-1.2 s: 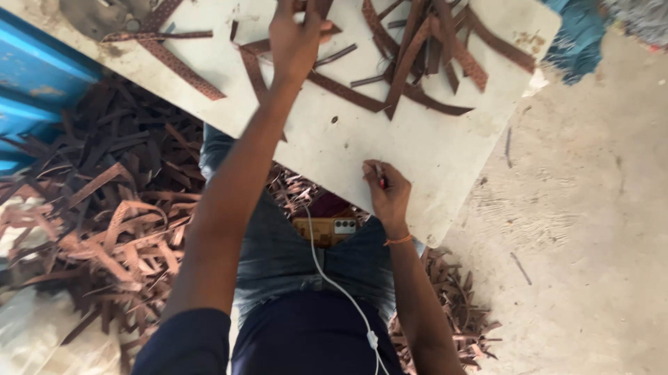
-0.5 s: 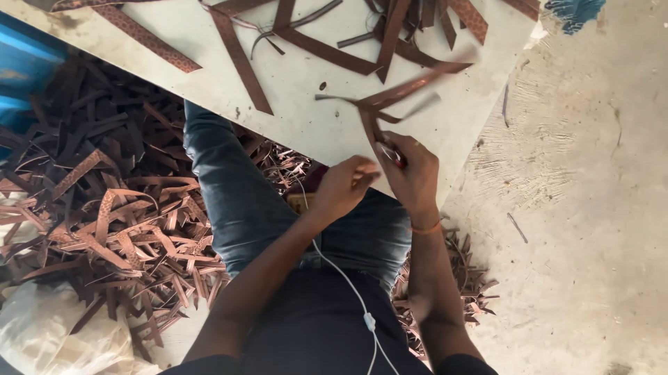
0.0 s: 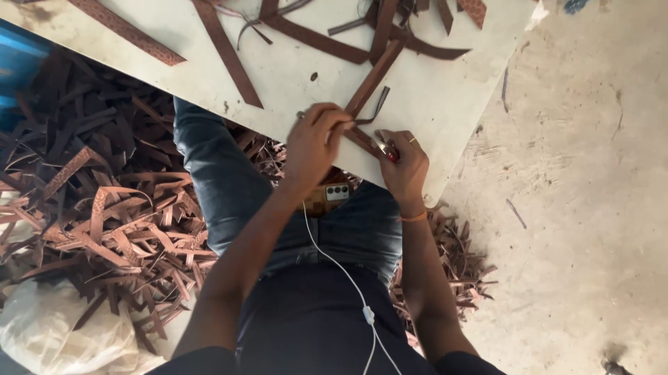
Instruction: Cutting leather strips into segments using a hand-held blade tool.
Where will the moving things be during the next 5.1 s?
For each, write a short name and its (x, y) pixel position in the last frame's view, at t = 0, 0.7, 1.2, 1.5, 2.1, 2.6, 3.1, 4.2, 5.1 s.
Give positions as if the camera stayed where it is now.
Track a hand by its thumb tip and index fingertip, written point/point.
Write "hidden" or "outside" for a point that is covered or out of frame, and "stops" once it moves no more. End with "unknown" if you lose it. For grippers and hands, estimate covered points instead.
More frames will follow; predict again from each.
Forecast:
V-shaped brown leather strap: (358, 106) (354, 114) (354, 114) (354, 114) (350, 108) (351, 115) stops
small red-handled cutter: (387, 147) (388, 152) (387, 151) (388, 150) (378, 138) (376, 149) (375, 150) (353, 142) (353, 138)
left hand: (347, 124)/(345, 118) (377, 195)/(383, 176) (411, 231)/(426, 203) (393, 224)/(414, 190) (346, 137)/(345, 120) (341, 128)/(340, 125) (342, 123)/(337, 124) (342, 125)/(336, 125) (335, 128)/(330, 122)
right hand: (379, 148)/(381, 132) (381, 146)/(384, 137) (383, 148)/(384, 135) (382, 144)/(386, 135) (363, 130)/(367, 124) (359, 138)/(362, 130) (362, 143)/(370, 123) (358, 144)/(355, 133) (352, 140)/(353, 131)

